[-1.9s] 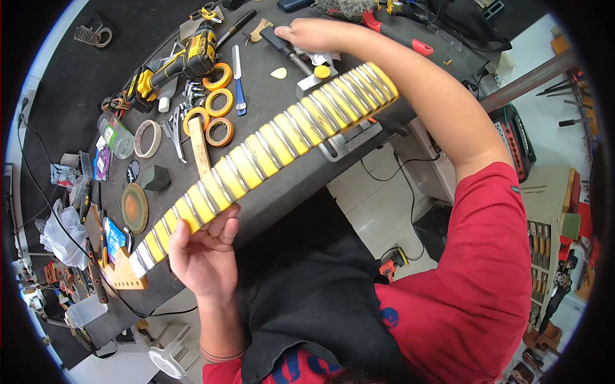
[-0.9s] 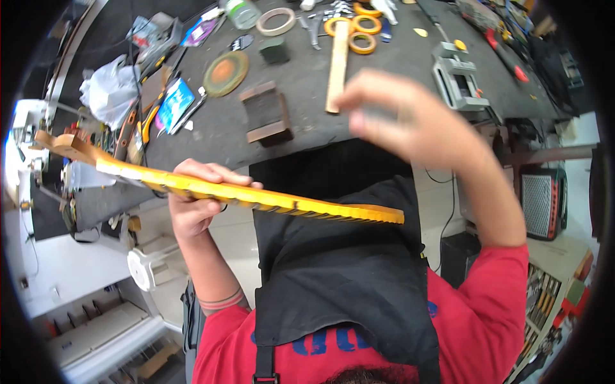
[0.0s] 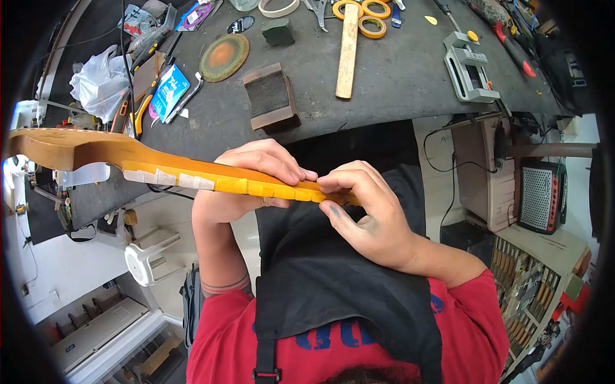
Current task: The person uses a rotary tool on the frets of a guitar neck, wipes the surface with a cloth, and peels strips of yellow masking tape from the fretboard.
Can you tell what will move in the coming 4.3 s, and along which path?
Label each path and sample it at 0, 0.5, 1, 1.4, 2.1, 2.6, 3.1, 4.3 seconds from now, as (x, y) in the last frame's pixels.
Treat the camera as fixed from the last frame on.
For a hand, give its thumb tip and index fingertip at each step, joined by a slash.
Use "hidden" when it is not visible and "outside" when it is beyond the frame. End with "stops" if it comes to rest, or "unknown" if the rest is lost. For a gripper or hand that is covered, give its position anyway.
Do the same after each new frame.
Squier guitar neck with taped fretboard: (245, 184) (247, 183) (250, 184) (226, 170) (310, 146) (324, 152) (308, 150) (301, 136)
long yellow masking tape strip: hidden hidden hidden hidden hidden hidden (260, 56) (264, 76)
left hand: (291, 212)/(295, 182) (296, 211)/(293, 180) (299, 209)/(292, 181) (296, 191)/(304, 171) (364, 185)/(366, 146) (368, 188)/(367, 150) (358, 187)/(357, 153) (341, 175)/(346, 152)
right hand: (328, 205)/(323, 181) (319, 206)/(309, 180) (314, 210)/(304, 185) (199, 189)/(172, 150) (275, 93)/(270, 27) (286, 95)/(292, 6) (256, 55)/(257, 34) (256, 65)/(272, 50)

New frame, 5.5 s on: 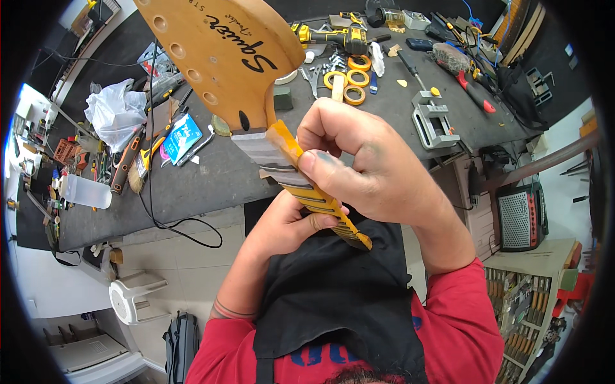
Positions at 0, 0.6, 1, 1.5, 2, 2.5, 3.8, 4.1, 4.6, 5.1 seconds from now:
Squier guitar neck with taped fretboard: (303, 187) (293, 191) (295, 191) (286, 187) (286, 184) (281, 182) (284, 190) (285, 189) (277, 189) (284, 188)
long yellow masking tape strip: (291, 149) (288, 165) (292, 167) (281, 166) (281, 158) (273, 159) (273, 168) (275, 168) (265, 168) (273, 164)
left hand: (337, 219)/(337, 201) (332, 221)/(333, 200) (331, 220)/(332, 196) (326, 216)/(324, 185) (328, 215)/(327, 192) (326, 215)/(319, 188) (332, 222)/(314, 195) (333, 223)/(320, 197) (319, 215)/(302, 191) (333, 221)/(321, 196)
right hand: (305, 162)/(313, 152) (309, 179)/(313, 174) (309, 183)/(315, 173) (313, 194)/(311, 183) (315, 188)/(318, 180) (326, 189)/(320, 181) (333, 215)/(334, 208) (334, 211)/(339, 207) (349, 205)/(346, 198) (343, 212)/(344, 208)

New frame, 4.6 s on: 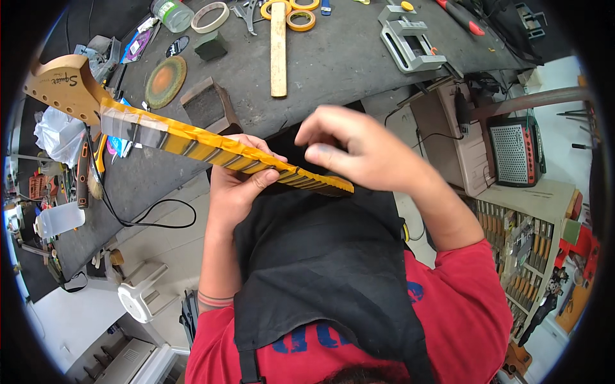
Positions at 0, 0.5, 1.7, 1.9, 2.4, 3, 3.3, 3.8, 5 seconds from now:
Squier guitar neck with taped fretboard: (221, 154) (228, 150) (239, 149) (243, 146) (256, 126) (245, 114) (224, 110) (215, 103) (216, 103)
long yellow masking tape strip: (202, 133) (210, 126) (221, 119) (223, 119) (233, 83) (219, 61) (194, 43) (191, 56) (191, 65)
left hand: (278, 172)/(252, 148) (297, 176)/(275, 149) (307, 180)/(288, 153) (315, 183)/(298, 154) (314, 166)/(302, 141) (299, 149)/(277, 117) (304, 172)/(283, 114) (292, 157)/(282, 132) (296, 142)/(285, 123)
right hand: (310, 156)/(306, 146) (307, 163)/(307, 157) (328, 172)/(323, 164) (327, 173)/(328, 169) (326, 156)/(327, 157) (334, 170)/(335, 167) (310, 155)/(310, 150) (293, 141)/(299, 137) (328, 137)/(333, 138)

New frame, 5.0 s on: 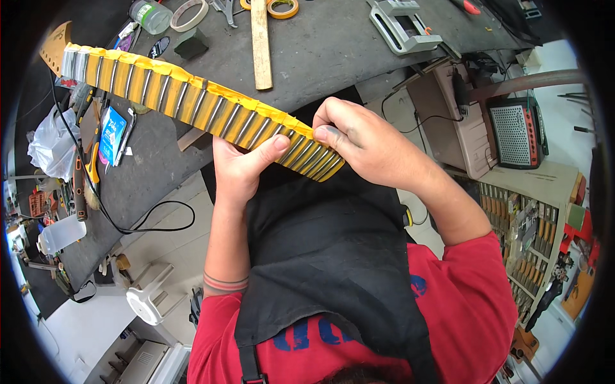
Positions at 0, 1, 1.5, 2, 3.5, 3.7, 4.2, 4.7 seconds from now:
Squier guitar neck with taped fretboard: (197, 104) (206, 105) (201, 118) (194, 128) (226, 190) (219, 183) (216, 168) (204, 150)
long yellow masking tape strip: (168, 68) (171, 67) (166, 91) (151, 105) (198, 193) (192, 185) (193, 164) (186, 146)
left hand: (284, 137)/(272, 117) (274, 137)/(255, 107) (273, 139)/(240, 103) (273, 140)/(235, 107) (368, 137)/(358, 117) (363, 133)/(349, 114) (173, 218)/(154, 216) (111, 238)/(118, 246)
right hand: (318, 128)/(325, 129) (338, 159)/(343, 157) (338, 163)/(353, 165) (352, 162)/(358, 158) (265, 191)/(205, 156) (258, 180)/(200, 162) (260, 160)/(211, 138) (235, 149)/(192, 122)

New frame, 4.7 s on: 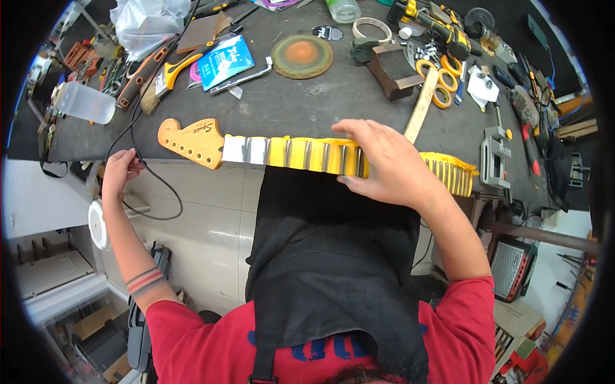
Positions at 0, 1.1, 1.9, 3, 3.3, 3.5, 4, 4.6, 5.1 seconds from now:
Squier guitar neck with taped fretboard: (327, 156) (318, 155) (301, 150) (286, 131) (284, 134) (280, 134) (283, 132) (311, 136) (307, 137)
long yellow masking tape strip: (312, 140) (306, 139) (275, 130) (269, 114) (260, 117) (259, 123) (267, 127) (313, 121) (307, 134)
left hand: (130, 149)/(132, 162) (262, 134)/(260, 132) (259, 128)/(252, 129) (243, 117)/(248, 108) (240, 120)/(246, 114) (239, 128)/(243, 121) (237, 141)/(238, 129) (297, 126)/(297, 117) (292, 140)/(297, 128)
right hand: (350, 174)/(340, 129) (336, 114)/(341, 103) (285, 125)/(293, 127) (283, 118)/(287, 110) (272, 123)/(277, 117) (278, 132)/(278, 122) (288, 132)/(278, 111) (318, 126)/(324, 119) (322, 141)/(321, 130)

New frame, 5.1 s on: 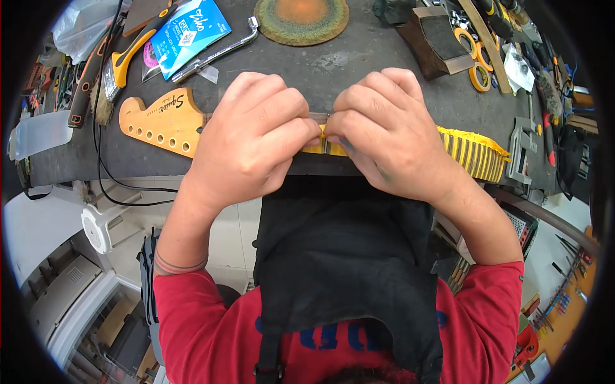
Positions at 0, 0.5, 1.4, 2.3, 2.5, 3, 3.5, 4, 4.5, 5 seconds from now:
Squier guitar neck with taped fretboard: (322, 134) (324, 135) (337, 136) (324, 134) (325, 135) (331, 136) (330, 135) (338, 135) (338, 138) (327, 135)
long yellow masking tape strip: (322, 131) (352, 159) (346, 177) (317, 186) (327, 186) (336, 196) (332, 183) (327, 175) (326, 174) (313, 167)
short yellow masking tape piece: hidden (337, 141) (335, 146) (334, 195) (388, 162) hidden hidden hidden hidden hidden
short yellow masking tape piece: hidden hidden hidden (344, 139) (344, 139) (344, 139) (343, 147) (374, 73) hidden hidden
left hand: (299, 137)/(308, 125) (298, 173)/(306, 156) (298, 160)/(311, 146) (289, 176)/(308, 156) (293, 174)/(311, 155) (316, 178)/(318, 151) (322, 179)/(317, 147) (321, 176)/(315, 144) (317, 174)/(316, 144) (244, 162)/(253, 133)
right hand: (342, 139)/(342, 127) (392, 137)/(386, 110) (340, 134)/(347, 130) (341, 203)/(344, 199) (372, 173)/(394, 150) (381, 101)/(370, 98) (364, 141)/(367, 137) (390, 122)/(392, 89) (374, 163)/(380, 159) (352, 175)/(395, 173)

